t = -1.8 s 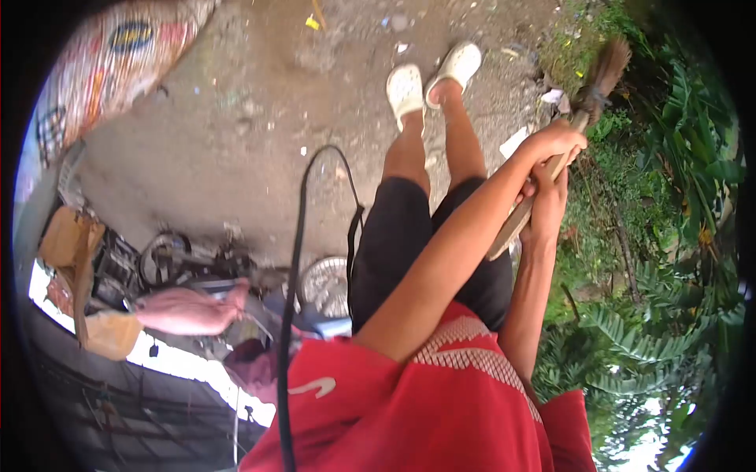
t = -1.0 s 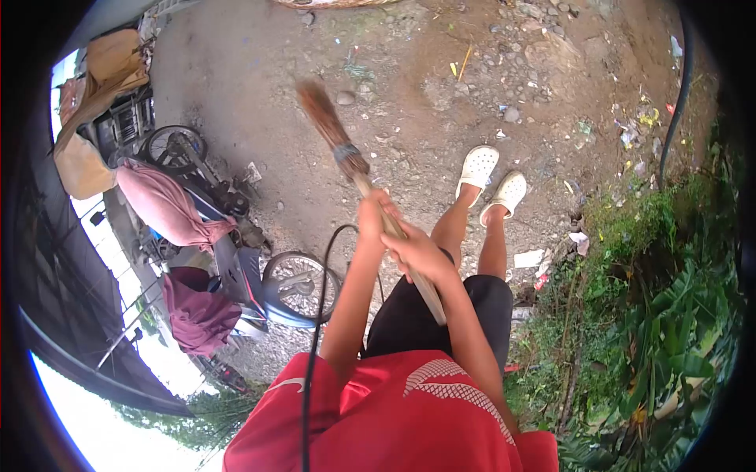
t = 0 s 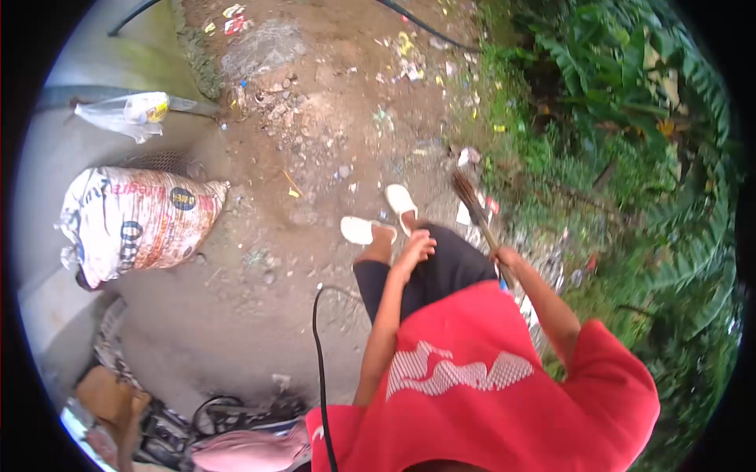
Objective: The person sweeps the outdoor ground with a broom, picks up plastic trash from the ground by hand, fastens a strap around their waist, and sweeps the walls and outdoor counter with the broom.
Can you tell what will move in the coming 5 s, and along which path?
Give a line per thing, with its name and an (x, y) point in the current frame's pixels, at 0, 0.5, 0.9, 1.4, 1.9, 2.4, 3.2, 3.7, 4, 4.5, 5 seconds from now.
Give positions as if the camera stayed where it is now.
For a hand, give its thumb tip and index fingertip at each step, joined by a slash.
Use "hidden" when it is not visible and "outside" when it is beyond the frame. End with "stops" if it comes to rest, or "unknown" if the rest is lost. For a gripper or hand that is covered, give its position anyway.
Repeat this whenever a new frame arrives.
stick broom with wooden handle: (482, 224) (468, 221) (455, 218) (436, 215) hidden hidden hidden hidden hidden hidden (90, 336)
left hand: (423, 236)/(427, 233) (371, 256)/(373, 246) (378, 270)/(377, 253) outside outside outside outside (188, 437)/(189, 434) (154, 410)/(156, 407) (123, 386)/(125, 383) (93, 354)/(96, 352)
right hand: (489, 253)/(493, 259) (484, 281)/(488, 284) (496, 249)/(502, 250) (450, 232)/(457, 234) (376, 292)/(381, 294) (239, 326)/(235, 327) (172, 344)/(169, 344) (155, 375)/(153, 377) (155, 380)/(156, 383) (125, 361)/(129, 364) (96, 350)/(99, 350)

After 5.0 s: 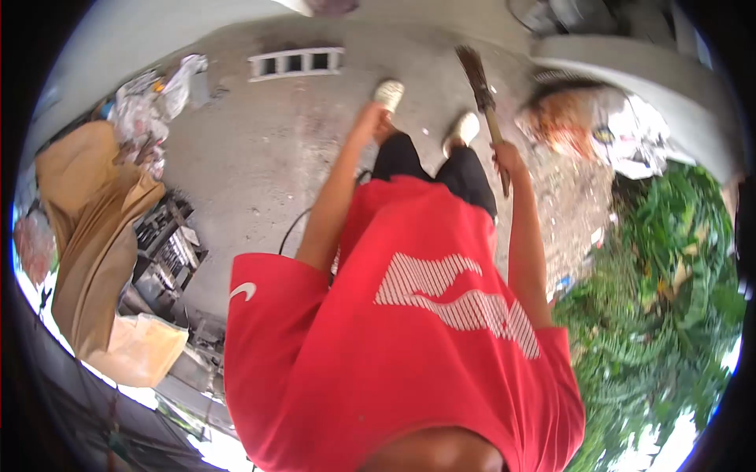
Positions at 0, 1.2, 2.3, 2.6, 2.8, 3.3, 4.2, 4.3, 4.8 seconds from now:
stick broom with wooden handle: (488, 111) (405, 115) hidden hidden (512, 220) (498, 253) (463, 247) (455, 249) (364, 271)
left hand: (382, 107)/(386, 110) (417, 119)/(410, 121) (437, 139)/(429, 140) (494, 184)/(493, 183) (508, 214)/(510, 214) (497, 245)/(500, 247) (464, 250)/(465, 248) (455, 248)/(456, 245) (363, 268)/(364, 263)
right hand: (490, 143)/(492, 147) (489, 219)/(490, 212) (410, 272)/(410, 266) (416, 377)/(413, 373) outside outside outside outside (193, 458)/(178, 465)

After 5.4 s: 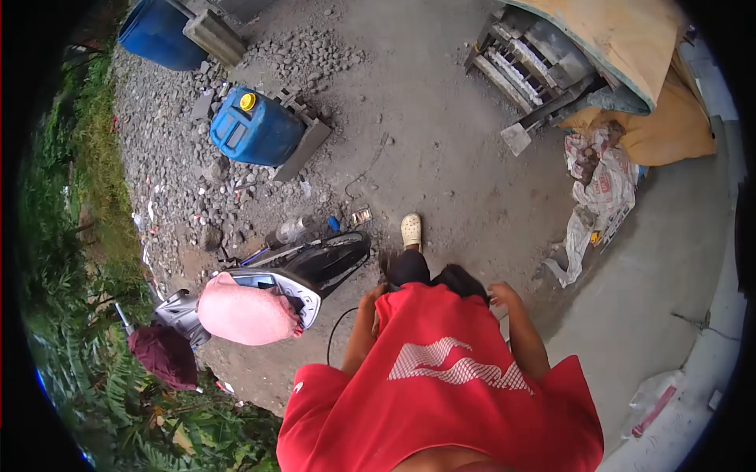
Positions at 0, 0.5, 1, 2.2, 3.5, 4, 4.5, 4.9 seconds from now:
stick broom with wooden handle: (385, 277) (376, 208) (345, 84) (342, 38) (303, 21) (340, 39) (381, 22) (427, 56)
left hand: (388, 293)/(388, 294) (379, 216)/(378, 222) (354, 88)/(350, 91) (336, 31)/(337, 33) (307, 15)/(308, 17) (327, 40)/(326, 42) (374, 31)/(371, 36) (417, 71)/(414, 70)
right hand: (488, 287)/(486, 289) (488, 247)/(485, 254) (470, 39)/(469, 45) (336, 49)/(346, 53) (298, 22)/(312, 22) (334, 44)/(341, 49) (362, 21)/(366, 34) (412, 58)/(414, 64)

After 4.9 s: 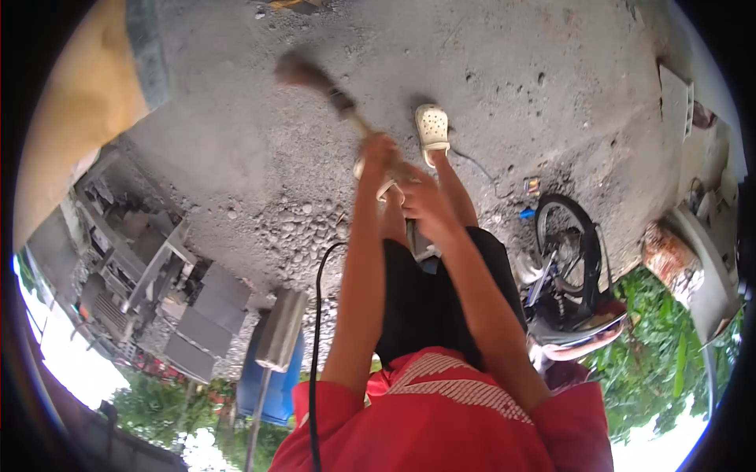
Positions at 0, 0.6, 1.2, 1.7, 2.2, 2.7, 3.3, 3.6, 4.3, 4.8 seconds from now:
stick broom with wooden handle: (358, 123) (373, 182) (567, 185) (474, 152) (607, 217) (603, 114) (661, 216) (648, 232) (664, 210) (669, 241)
left hand: (389, 137)/(389, 144) (410, 219)/(409, 225) (566, 229)/(558, 219) (474, 163)/(470, 173) (589, 242)/(587, 245) (586, 129)/(581, 132) (645, 229)/(647, 229) (631, 240)/(631, 239) (652, 213)/(654, 215) (661, 249)/(663, 249)
right hand: (404, 189)/(403, 169) (416, 275)/(415, 234) (546, 258)/(546, 253) (505, 239)/(495, 217) (597, 275)/(596, 266) (632, 173)/(619, 152) (670, 266)/(663, 249) (653, 275)/(646, 265) (664, 241)/(659, 232) (672, 274)/(664, 263)

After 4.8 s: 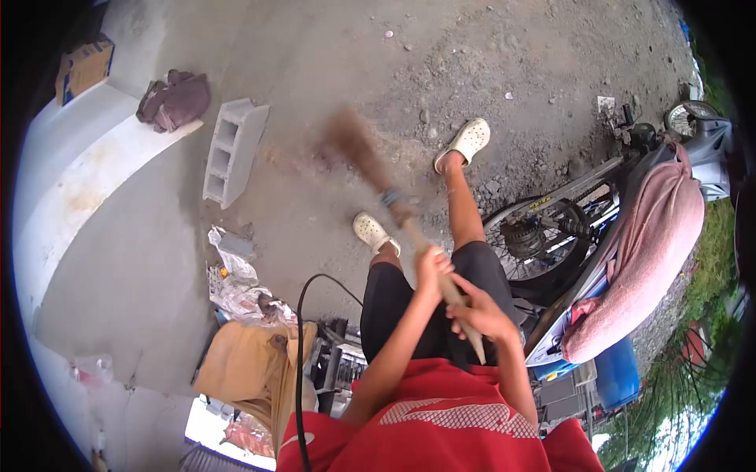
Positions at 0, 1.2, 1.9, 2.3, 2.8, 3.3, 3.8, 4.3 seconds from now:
stick broom with wooden handle: (409, 224) (453, 97) (435, 16) (606, 32) (558, 66) outside outside (599, 76)
left hand: (438, 247)/(433, 257) (479, 122)/(478, 124) (456, 35)/(456, 37) (630, 65)/(620, 63) (588, 89)/(591, 95) (468, 15)/(460, 21) (593, 7)/(590, 13) (592, 77)/(572, 70)
right hand: (450, 311)/(452, 279) (460, 157)/(471, 142) (494, 46)/(479, 38) (629, 100)/(619, 93) (621, 96)/(610, 94) (520, 8)/outside outside/(605, 5) (610, 74)/(585, 71)

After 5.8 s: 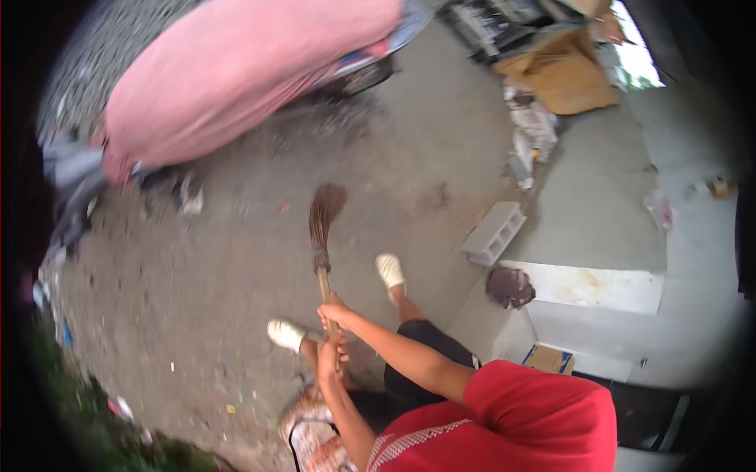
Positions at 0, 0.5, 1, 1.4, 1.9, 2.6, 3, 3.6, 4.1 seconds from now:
stick broom with wooden handle: (323, 275) (231, 364) (195, 342) (184, 303) (152, 355) (161, 393) outside (193, 400) outside
left hand: (340, 332)/(341, 334) (289, 388)/(290, 384) (225, 386)/(226, 387) (240, 347)/(238, 347) (179, 400)/(177, 397) (191, 425)/(191, 421) (208, 471)/outside (221, 451)/(222, 448) (219, 467)/(223, 471)
right hand: (318, 310)/(323, 291) (262, 385)/(264, 379) (212, 371)/(214, 373) (210, 339)/(213, 334) (171, 381)/(174, 381) (181, 405)/(183, 406) outside (215, 421)/(220, 413) outside

